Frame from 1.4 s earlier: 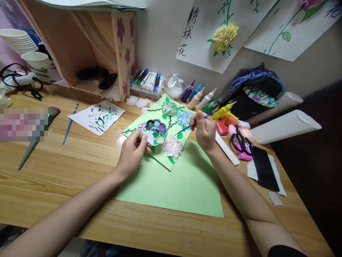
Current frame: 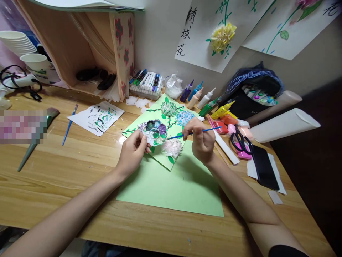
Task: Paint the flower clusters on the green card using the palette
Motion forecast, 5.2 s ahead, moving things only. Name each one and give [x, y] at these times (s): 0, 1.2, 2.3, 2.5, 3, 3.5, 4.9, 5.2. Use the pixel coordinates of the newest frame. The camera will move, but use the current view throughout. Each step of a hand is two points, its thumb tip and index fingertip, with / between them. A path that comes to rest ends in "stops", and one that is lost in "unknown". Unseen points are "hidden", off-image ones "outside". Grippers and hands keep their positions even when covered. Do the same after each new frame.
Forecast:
flower-shaped paint palette: [153, 132] [153, 132] [153, 132] [153, 131] [149, 128] [130, 116] [187, 80] [186, 82]
thin blue paintbrush: [193, 133] [202, 121] [192, 125] [193, 125] [210, 115] [248, 109] [247, 67] [251, 64]
left hand: [148, 136]/[146, 145] [148, 136]/[146, 145] [147, 135]/[145, 144] [147, 135]/[145, 144] [141, 132]/[141, 140] [126, 121]/[123, 129] [179, 76]/[169, 83] [177, 79]/[169, 85]
right hand: [197, 127]/[185, 140] [197, 114]/[191, 128] [193, 115]/[189, 129] [195, 114]/[190, 129] [213, 103]/[202, 120] [260, 98]/[235, 108] [248, 57]/[227, 76] [258, 51]/[233, 74]

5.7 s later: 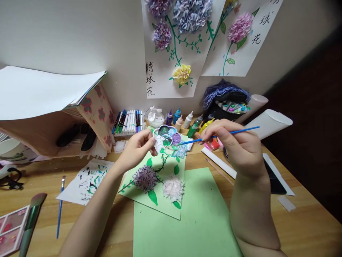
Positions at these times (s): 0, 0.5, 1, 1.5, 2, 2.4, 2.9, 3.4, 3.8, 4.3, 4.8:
flower-shaped paint palette: [167, 138] [168, 140] [151, 132] [152, 133] stops
thin blue paintbrush: [216, 136] [215, 138] [199, 161] [198, 164] stops
left hand: [158, 138]/[151, 147] [158, 139]/[152, 147] [142, 132]/[138, 140] [144, 134]/[141, 141] [144, 136]/[142, 142] [144, 135]/[142, 142] [143, 135]/[142, 142] [145, 134]/[142, 142] stops
right hand: [217, 129]/[203, 142] [220, 129]/[206, 142] [204, 155]/[201, 159] [200, 159]/[197, 165] stops

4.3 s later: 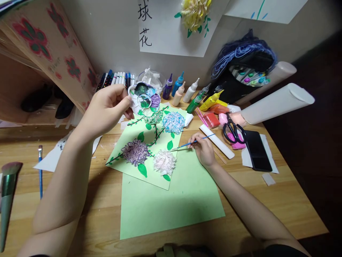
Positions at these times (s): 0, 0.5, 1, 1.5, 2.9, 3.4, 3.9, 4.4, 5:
flower-shaped paint palette: [144, 99] [144, 99] [144, 99] [144, 100] [173, 124] [168, 122] [160, 116] [163, 119] [157, 126]
thin blue paintbrush: [192, 143] [192, 142] [192, 143] [192, 143] [196, 149] [205, 147] [191, 144] [192, 142] [193, 142]
left hand: [133, 99]/[127, 109] [133, 99]/[129, 110] [133, 99]/[129, 109] [134, 100]/[129, 110] [162, 125]/[159, 131] [160, 122]/[155, 128] [152, 116]/[149, 122] [155, 119]/[151, 126] [150, 126]/[145, 134]
right hand: [196, 135]/[193, 142] [194, 137]/[192, 142] [194, 137]/[191, 143] [194, 138]/[191, 143] [197, 150]/[187, 147] [212, 145]/[200, 146] [196, 139]/[187, 144] [200, 137]/[191, 142] [200, 137]/[190, 141]

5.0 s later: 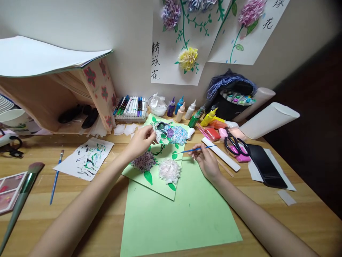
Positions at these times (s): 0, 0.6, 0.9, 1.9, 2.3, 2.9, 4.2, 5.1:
flower-shaped paint palette: [163, 133] [150, 133] [149, 136] [149, 137] [149, 137] [149, 137] [159, 138] [157, 136]
thin blue paintbrush: [196, 150] [191, 149] [191, 148] [188, 148] [187, 148] [188, 148] [188, 153] hidden
left hand: [157, 133]/[153, 139] [144, 131]/[137, 136] [142, 134]/[137, 140] [143, 134]/[138, 140] [143, 135]/[137, 140] [143, 135]/[138, 140] [153, 137]/[147, 144] [149, 134]/[143, 141]
right hand: [202, 145]/[193, 150] [195, 142]/[189, 149] [195, 140]/[190, 148] [191, 140]/[186, 148] [190, 140]/[185, 149] [192, 140]/[187, 148] [191, 153]/[180, 153] unknown

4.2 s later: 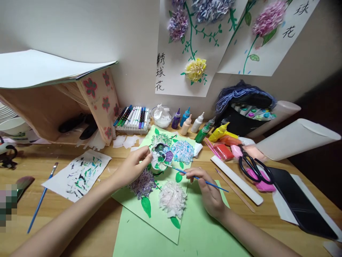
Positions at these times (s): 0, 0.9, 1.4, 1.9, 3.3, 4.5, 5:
flower-shaped paint palette: [161, 156] [158, 152] [157, 151] [153, 146] [152, 150] stops
thin blue paintbrush: [196, 178] hidden hidden [263, 216] [208, 174] [208, 173] [208, 169]
left hand: [154, 154]/[147, 162] [150, 150]/[143, 158] [149, 149]/[143, 157] [146, 146]/[140, 153] [145, 149]/[139, 154] stops

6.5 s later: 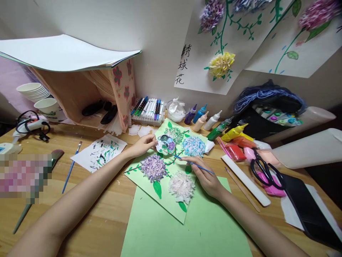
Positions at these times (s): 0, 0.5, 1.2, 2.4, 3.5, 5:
thin blue paintbrush: [193, 163] [196, 162] [202, 165] hidden [206, 174] [208, 171]
right hand: [193, 165]/[182, 161] [197, 164]/[185, 160] [208, 159]/[200, 166] unknown

